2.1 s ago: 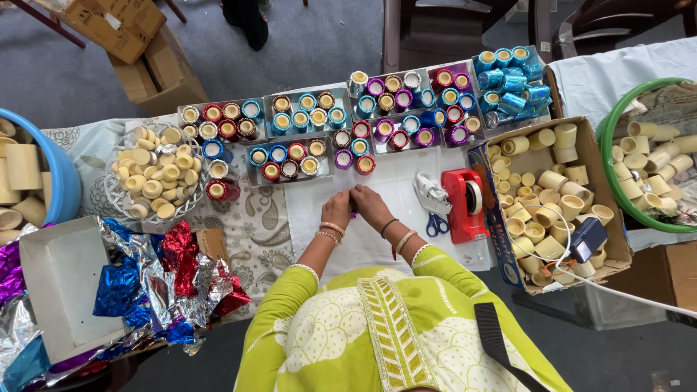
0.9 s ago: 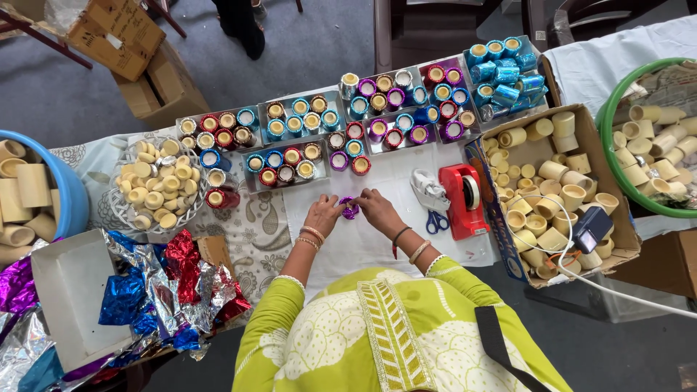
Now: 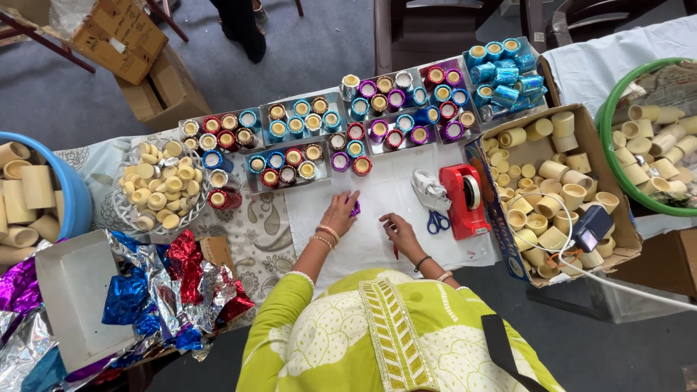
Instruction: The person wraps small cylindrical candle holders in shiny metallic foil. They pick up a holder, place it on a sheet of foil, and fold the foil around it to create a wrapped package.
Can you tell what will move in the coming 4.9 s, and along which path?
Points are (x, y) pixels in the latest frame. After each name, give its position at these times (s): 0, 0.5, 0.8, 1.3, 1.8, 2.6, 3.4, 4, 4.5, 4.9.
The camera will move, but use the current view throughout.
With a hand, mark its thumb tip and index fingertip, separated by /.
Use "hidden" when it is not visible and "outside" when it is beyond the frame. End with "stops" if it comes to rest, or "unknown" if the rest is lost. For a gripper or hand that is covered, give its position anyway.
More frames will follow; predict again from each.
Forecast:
left hand: (355, 219)/(358, 191) (352, 219)/(345, 200) (355, 223)/(352, 202) (350, 216)/(350, 204) (346, 213)/(347, 208) (352, 220)/(355, 207) (355, 208)/(355, 207) (352, 215)/(343, 201) (352, 214)/(348, 214) (348, 216)/(352, 208)
right hand: (385, 229)/(381, 220) (367, 221)/(369, 199) (354, 222)/(354, 195) (361, 220)/(353, 199) (363, 209)/(360, 200) (369, 214)/(363, 201) (358, 218)/(356, 202) (353, 217)/(356, 204) stops

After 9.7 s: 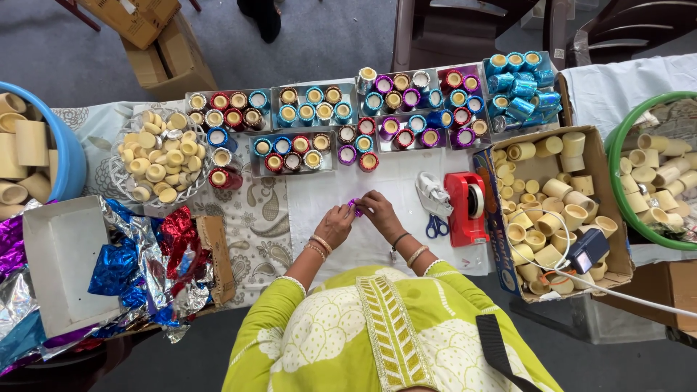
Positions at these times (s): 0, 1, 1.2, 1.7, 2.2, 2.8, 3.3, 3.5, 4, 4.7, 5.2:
strip of clear tape: hidden hidden hidden hidden hidden (487, 223) (491, 226) (488, 230) (487, 243) (368, 207) (366, 205)
left hand: (346, 223)/(352, 207) (352, 222)/(358, 200) (351, 224)/(360, 204) (347, 222)/(360, 204) (349, 224)/(362, 204) (348, 224)/(366, 205) (348, 224)/(367, 204) (348, 225)/(367, 205) (347, 226)/(367, 207) (349, 227)/(363, 207) (349, 227)/(361, 213)
right hand: (360, 207)/(357, 200) (365, 218)/(359, 204) (367, 221)/(362, 204) (381, 221)/(368, 206) (479, 222)/(483, 212) (487, 228)/(492, 229) (495, 231)/(494, 234) (490, 236)/(491, 235) (487, 244)/(487, 243) (370, 206)/(369, 209) (365, 210)/(369, 207)

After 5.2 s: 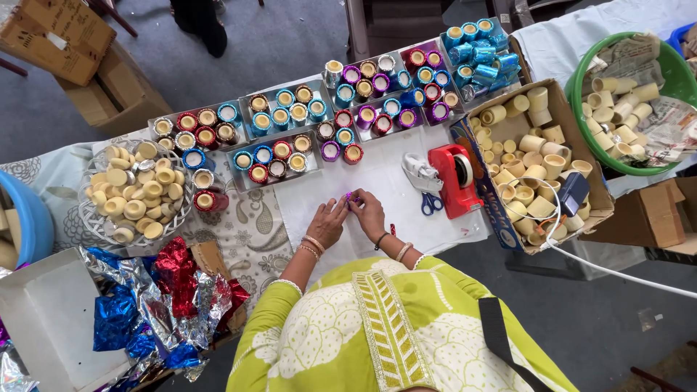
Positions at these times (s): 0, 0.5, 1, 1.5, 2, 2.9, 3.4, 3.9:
left hand: (337, 221)/(346, 205) (339, 221)/(347, 198) (346, 218)/(350, 197) (342, 199)/(339, 181) (329, 189)/(347, 184) (324, 240)/(319, 220) (343, 212)/(330, 183) (337, 195)/(340, 178)
right hand: (350, 202)/(353, 198) (351, 201)/(363, 192) (354, 207)/(362, 195) (371, 196)/(368, 185) (348, 211)/(353, 186) (348, 202)/(350, 173) (344, 201)/(349, 173) (351, 183)/(347, 181)

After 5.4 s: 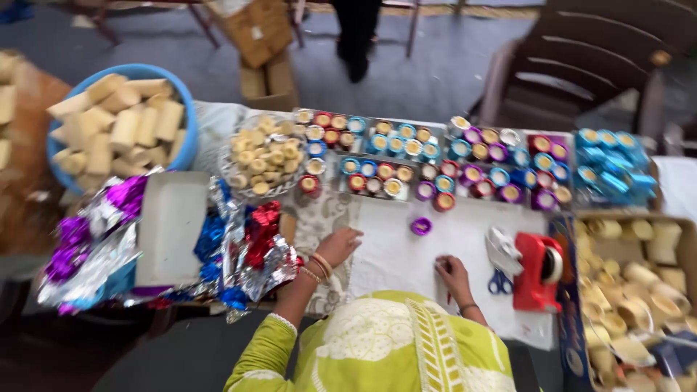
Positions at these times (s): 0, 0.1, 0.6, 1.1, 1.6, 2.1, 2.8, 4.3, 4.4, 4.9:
small round wooden lid: hidden hidden hidden hidden hidden hidden (349, 187) (421, 233) (424, 229) (433, 227)
crumpled white cloth: (503, 250) (503, 250) (503, 250) (503, 250) (503, 250) (503, 250) (518, 234) (466, 267) (468, 270) (461, 276)
left hand: (359, 243)/(361, 235) (332, 222)/(335, 219) (269, 189)/(263, 180) (267, 162)/(264, 158) (280, 149)/(276, 144) (287, 128)/(286, 121) (352, 192)/(354, 183) (427, 242)/(423, 227) (428, 236)/(426, 221) (434, 234)/(439, 218)
right hand: (436, 266)/(438, 259) (435, 268)/(437, 260) (433, 266)/(435, 258) (433, 263)/(434, 256) (431, 262)/(433, 256) (430, 266)/(432, 260) (501, 254)/(514, 237) (472, 260)/(466, 255) (476, 263)/(472, 261) (472, 271)/(470, 266)

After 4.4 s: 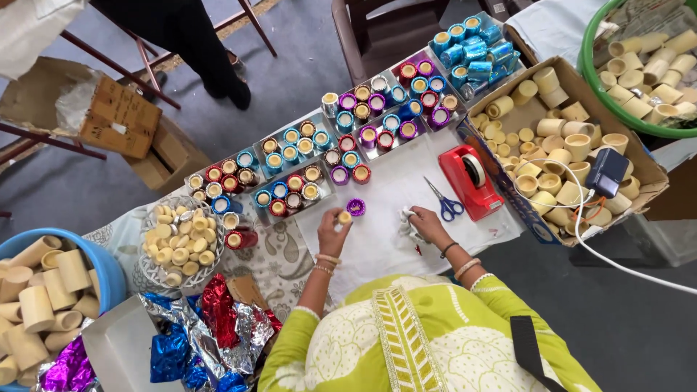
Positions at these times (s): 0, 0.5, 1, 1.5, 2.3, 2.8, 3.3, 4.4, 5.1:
purple foil-wrapped candle holder: (355, 207) (355, 207) (355, 207) (355, 207) (355, 207) (351, 212) (327, 224) (251, 227) (252, 221)
small round wooden lid: (344, 217) (352, 210) (351, 209) (351, 210) (350, 211) (350, 211) (321, 225) (247, 228) (246, 221)
crumpled white cloth: (408, 225) (406, 234) (405, 234) (404, 236) (403, 236) (404, 237) (402, 243) (395, 245) (396, 247)
left hand: (350, 222)/(341, 210) (356, 215)/(351, 200) (349, 211)/(346, 201) (348, 210)/(348, 206) (341, 206)/(339, 207) (361, 219)/(341, 198) (331, 231)/(313, 212) (260, 228)/(230, 217) (258, 222)/(230, 209)
right hand: (409, 217)/(406, 216) (410, 225)/(408, 221) (409, 225)/(407, 221) (408, 227)/(406, 222) (407, 227)/(406, 223) (404, 224)/(405, 222) (403, 229)/(404, 224) (400, 234)/(400, 230) (400, 235)/(401, 231)

